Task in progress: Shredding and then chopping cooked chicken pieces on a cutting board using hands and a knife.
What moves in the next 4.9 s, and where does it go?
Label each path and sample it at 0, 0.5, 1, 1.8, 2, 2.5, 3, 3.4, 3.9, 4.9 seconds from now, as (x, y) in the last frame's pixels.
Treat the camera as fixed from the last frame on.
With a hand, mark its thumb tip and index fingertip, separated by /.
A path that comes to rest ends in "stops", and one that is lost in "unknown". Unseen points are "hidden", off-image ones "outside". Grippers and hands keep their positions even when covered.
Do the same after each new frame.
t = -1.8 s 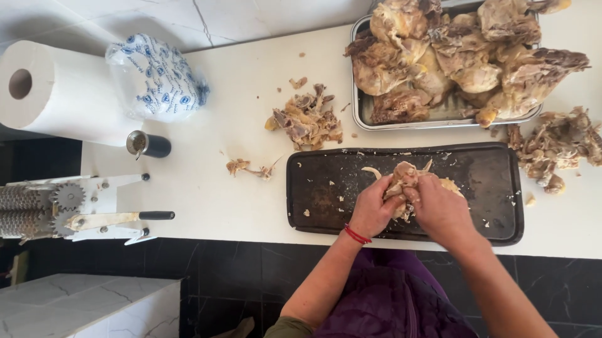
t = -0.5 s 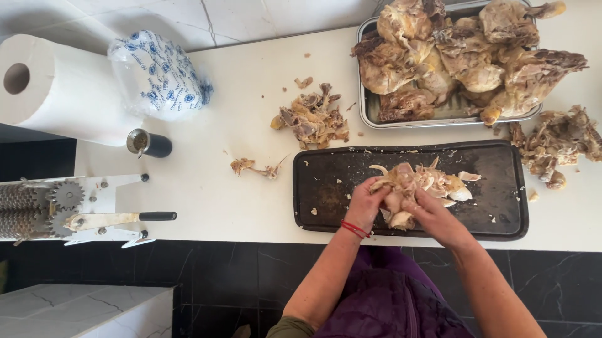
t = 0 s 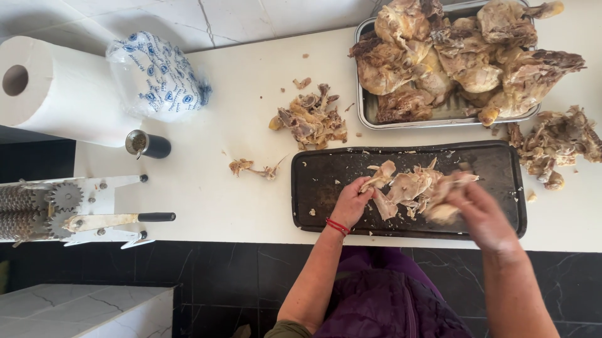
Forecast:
cooked chicken piece: (381, 177) (366, 176) (359, 183) (343, 177) (340, 177) (336, 176) (334, 176) (340, 176) (372, 176) (392, 183)
left hand: (371, 189)/(376, 182) (347, 188)/(339, 172) (350, 188)/(360, 173) (348, 176)/(345, 166) (341, 174)/(342, 167) (340, 174)/(344, 168) (339, 175)/(343, 169) (331, 171)/(348, 168) (357, 171)/(377, 169) (388, 190)/(390, 171)
right hand: (446, 196)/(437, 188) (439, 195)/(438, 176) (376, 187)/(372, 180) (372, 181)/(371, 174) (365, 181)/(367, 172) (373, 177)/(374, 172) (357, 180)/(359, 174) (501, 151)/(507, 154) (539, 157)/(542, 164) (393, 185)/(402, 188)

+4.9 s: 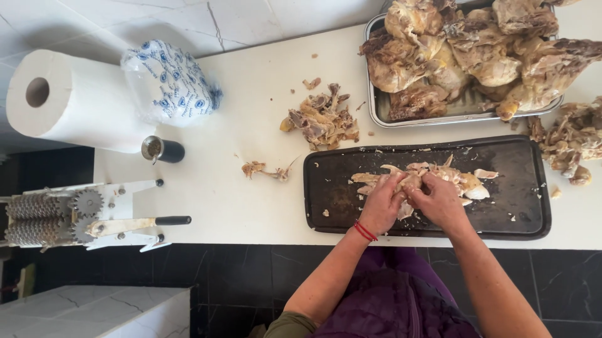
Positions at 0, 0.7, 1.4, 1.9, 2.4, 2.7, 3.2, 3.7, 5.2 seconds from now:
cooked chicken piece: (407, 186) (401, 180) (390, 176) (395, 180) (395, 187) (398, 186) (407, 183) (402, 184) (383, 175)
left hand: (403, 193)/(405, 173) (400, 177)/(403, 169) (384, 175)/(383, 161) (383, 172)/(403, 163) (392, 182)/(409, 170) (388, 177)/(411, 171) (411, 190)/(402, 178) (403, 194)/(399, 171) (371, 169)/(386, 171)
right hand: (408, 187)/(417, 190) (431, 207)/(430, 205) (437, 204)/(437, 196) (400, 187)/(405, 178) (399, 193)/(400, 190) (422, 192)/(419, 196) (410, 186)/(422, 185) (423, 174)/(422, 174) (425, 203)/(419, 199)

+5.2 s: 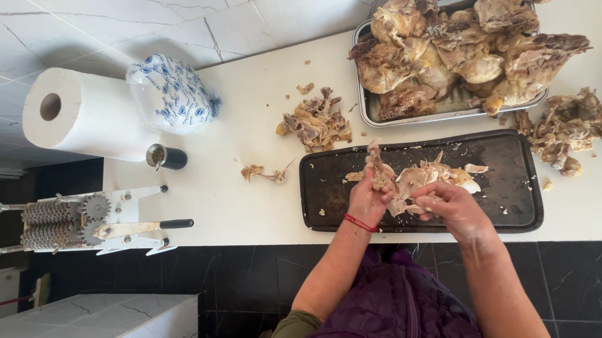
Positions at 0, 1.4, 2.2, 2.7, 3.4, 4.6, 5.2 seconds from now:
cooked chicken piece: (380, 172) (402, 192) (392, 188) (396, 195) (393, 194) (383, 194) (389, 197)
left hand: (367, 167)/(383, 168) (403, 199)/(401, 181) (390, 193)/(385, 179) (396, 198)/(391, 186) (372, 171)/(386, 174) (369, 174)/(376, 172) (382, 176)/(387, 181)
right hand: (420, 198)/(415, 194) (408, 189)/(413, 181) (410, 185)/(412, 176) (405, 190)/(406, 185) (386, 202)/(392, 188) (398, 190)/(402, 193) (394, 199)/(393, 193)

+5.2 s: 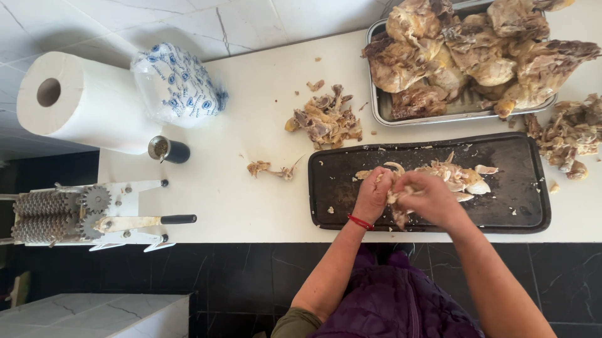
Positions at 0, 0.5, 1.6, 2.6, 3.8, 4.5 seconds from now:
left hand: (389, 175)/(393, 179) (386, 172)/(392, 176) (387, 174)/(389, 176) (375, 170)/(380, 173) (389, 172)/(390, 176) (396, 170)/(392, 171)
right hand: (402, 197)/(401, 191) (395, 187)/(396, 185) (398, 202)/(399, 199) (390, 199)/(392, 201) (400, 188)/(401, 193) (400, 191)/(400, 181)

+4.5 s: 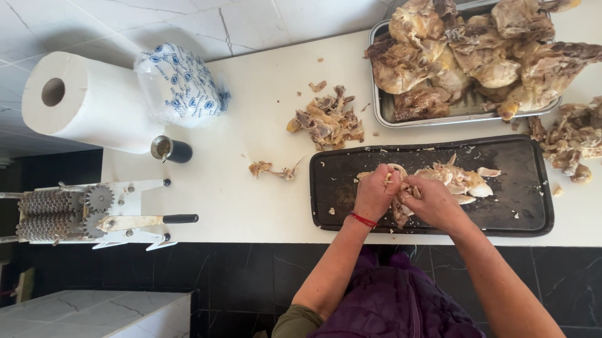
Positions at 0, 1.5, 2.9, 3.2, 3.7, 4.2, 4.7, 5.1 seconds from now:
pile of shredded chicken: (448, 182) (431, 187) stops
large kitchen knife: hidden hidden hidden (480, 184) (420, 188) (438, 181) (466, 188) (454, 192)
left hand: (397, 173)/(392, 174) (404, 175)/(407, 170) (386, 191)/(384, 187) (431, 205)/(403, 179) (405, 198)/(396, 184) (392, 187)/(370, 170) (410, 182)/(400, 178) (427, 141)/(416, 127)
right hand: (400, 194)/(400, 184) (459, 178)/(463, 170) outside (505, 212)/(515, 211) (445, 210)/(447, 207) (458, 203)/(468, 200) (494, 210)/(500, 208) (472, 199)/(474, 195)

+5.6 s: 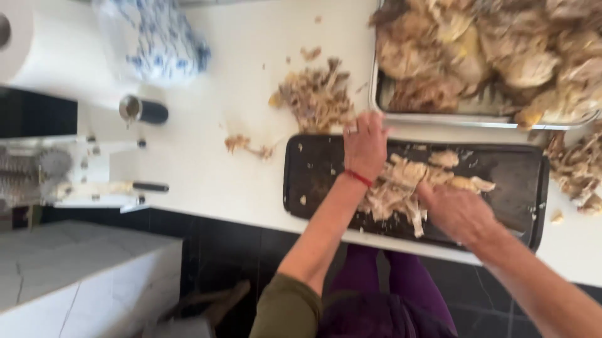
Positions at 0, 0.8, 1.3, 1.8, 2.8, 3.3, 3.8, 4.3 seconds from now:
pile of shredded chicken: (404, 190) (404, 190) (404, 190) (404, 190) (428, 190) (415, 193) (399, 188) (399, 188)
large kitchen knife: (410, 189) (416, 182) (419, 171) (437, 209) (493, 183) (460, 187) (397, 192) (409, 195)
left hand: (386, 127)/(374, 113) (382, 123)/(372, 109) (383, 114)/(369, 100) (412, 150)/(402, 136) (443, 160)/(444, 142) (417, 191)/(422, 179) (391, 152)/(386, 137) (386, 126)/(379, 109)
right hand: (433, 200)/(433, 195) (442, 193)/(443, 186) (449, 178)/(444, 172) (468, 220)/(461, 213) (508, 212)/(508, 214) (467, 219)/(478, 221) (420, 211)/(418, 196) (442, 212)/(439, 204)

